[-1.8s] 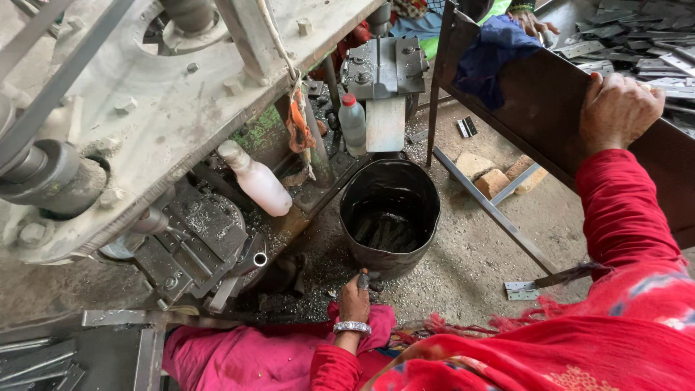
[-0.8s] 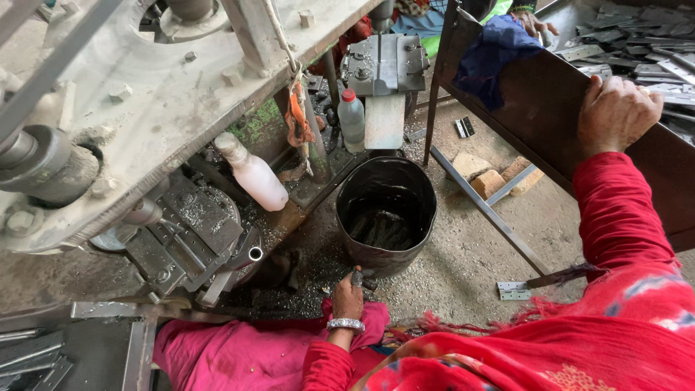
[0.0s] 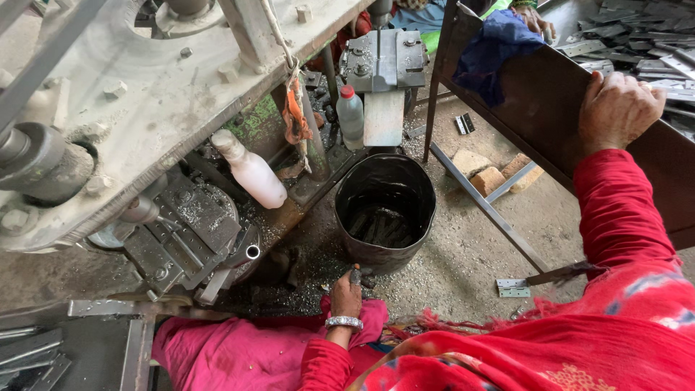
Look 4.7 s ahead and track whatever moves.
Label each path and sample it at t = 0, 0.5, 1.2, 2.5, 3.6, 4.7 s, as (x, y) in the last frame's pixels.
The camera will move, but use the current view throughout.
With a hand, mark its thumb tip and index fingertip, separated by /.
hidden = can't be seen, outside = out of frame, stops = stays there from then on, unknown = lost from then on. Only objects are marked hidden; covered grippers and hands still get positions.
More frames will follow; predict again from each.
bent metal lever with tube handle: (233, 264) (233, 264) (233, 264) (259, 258) (252, 244) (241, 259)
steel hinge with holes: hidden hidden hidden (167, 216) hidden (181, 232)
left hand: (355, 268)/(358, 277) (336, 272)/(340, 274) (318, 255)/(321, 266) (202, 245)/(198, 237) (198, 252)/(187, 238) (204, 262)/(187, 241)
right hand: (604, 82)/(611, 96) (457, 159)/(455, 152) outside (278, 261)/(288, 249) (316, 166)/(291, 158) (251, 247)/(253, 244)

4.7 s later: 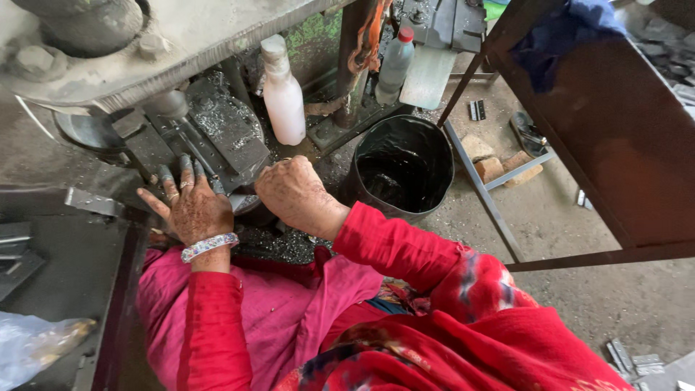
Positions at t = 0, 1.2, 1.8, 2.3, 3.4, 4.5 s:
bent metal lever with tube handle: (252, 200) (284, 216) (293, 208) (287, 212) (250, 211) (250, 200)
steel hinge with holes: (190, 152) (178, 151) (183, 141) (171, 130) (192, 149) (187, 156)
left hand: (210, 193)/(195, 165) (204, 174)/(194, 160) (202, 162)/(193, 149) (188, 155)/(182, 143) (210, 166)/(204, 153) (226, 188)/(204, 180)
right hand: (276, 189)/(280, 185) (296, 238)/(314, 224) (306, 230)/(327, 218) (302, 231)/(318, 222) (258, 211)/(273, 201) (262, 210)/(277, 197)

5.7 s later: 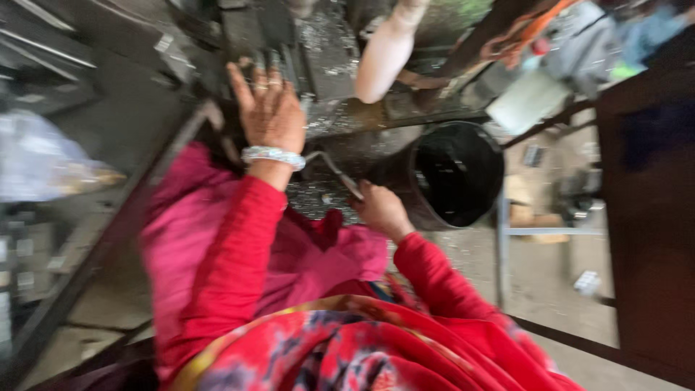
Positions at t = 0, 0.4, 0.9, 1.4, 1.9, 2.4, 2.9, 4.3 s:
bent metal lever with tube handle: (337, 174) (327, 166) (332, 172) (333, 175) (316, 156) (314, 154) (322, 151) (324, 161)
small clear plastic bag: (46, 161) (46, 161) (46, 161) (46, 161) (46, 161) (46, 161) (72, 114) (131, 102)
steel hinge with holes: (280, 60) (267, 57) (280, 41) (269, 33) stops
left hand: (289, 86)/(281, 75) (275, 91)/(269, 86) (285, 72)/(273, 54) (283, 65)/(276, 59) (225, 150)/(216, 123) (78, 110)/(34, 74) (61, 127)/(44, 111) (72, 166)/(71, 178)
right hand: (345, 195)/(359, 179) (334, 193)/(354, 187) (344, 202)/(362, 188) (341, 198)/(359, 188) (329, 169)/(342, 162) (326, 165)/(344, 169) (333, 164)/(348, 168) (349, 180)/(364, 174)

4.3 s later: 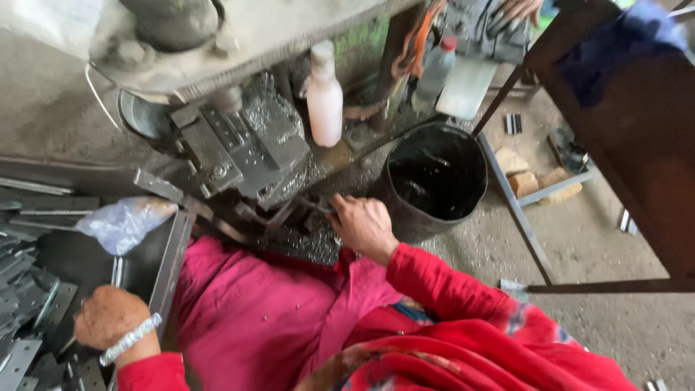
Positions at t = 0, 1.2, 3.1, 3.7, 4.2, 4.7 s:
bent metal lever with tube handle: (307, 203) (299, 202) (328, 212) stops
left hand: (109, 290)/(111, 300) (101, 298)/(102, 305) (268, 185)/(257, 175) (273, 174)/(257, 166) stops
right hand: (327, 213)/(339, 202) (320, 220)/(331, 207) (346, 206)/(354, 188) outside outside (356, 197)/(364, 170)

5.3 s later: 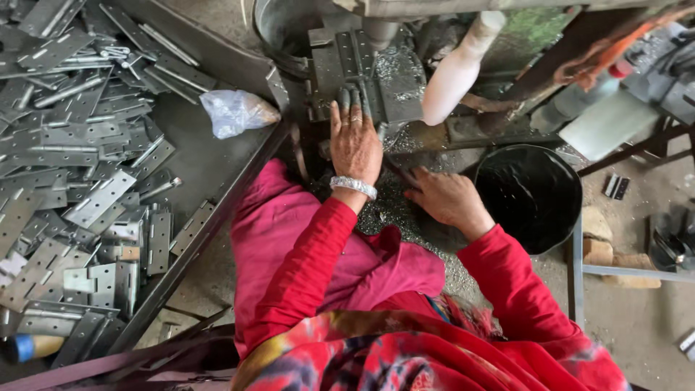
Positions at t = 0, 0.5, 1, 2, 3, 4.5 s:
steel hinge with holes: (358, 96) (359, 90) (358, 94) (375, 103) (355, 89) (347, 65)
left hand: (383, 123)/(360, 97) (381, 117)/(360, 90) (377, 131)/(363, 102) (393, 128)/(385, 97) (370, 119)/(353, 105) (361, 87)/(353, 76)
right hand: (407, 194)/(422, 176) (407, 184)/(423, 171) (405, 187)/(423, 175) (412, 182)/(428, 171) (399, 199)/(414, 186) (404, 207)/(421, 197)

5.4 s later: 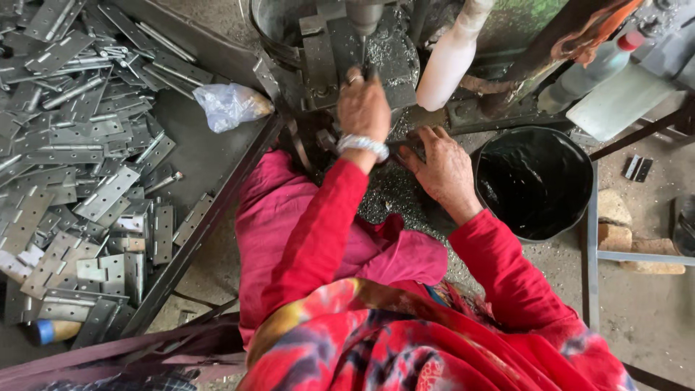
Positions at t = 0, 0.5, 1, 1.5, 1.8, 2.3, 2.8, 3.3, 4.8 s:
bent metal lever with tube handle: (397, 147) (394, 145) (388, 162) (386, 131) (381, 133) (390, 132) (365, 138) (395, 169) (365, 149)
steel hinge with holes: (358, 67) (357, 80) (345, 73) (351, 74) (348, 76) (361, 68) (327, 70) (346, 60) (311, 42)
left hand: (378, 87)/(372, 72) (377, 102)/(353, 74) (353, 94)/(340, 76) (354, 101)/(336, 84) (354, 102)/(335, 88) (366, 95)/(347, 80) (351, 91)/(328, 81) (359, 88)/(343, 74) (184, 126)/(168, 121)
right hand: (402, 151)/(419, 133) (398, 157)/(415, 142) (406, 192)/(416, 182) (385, 141)/(402, 128) (383, 144)/(401, 133) (394, 139)/(412, 135) (377, 144)/(396, 130) (401, 193)/(420, 182) (378, 137)/(391, 124)

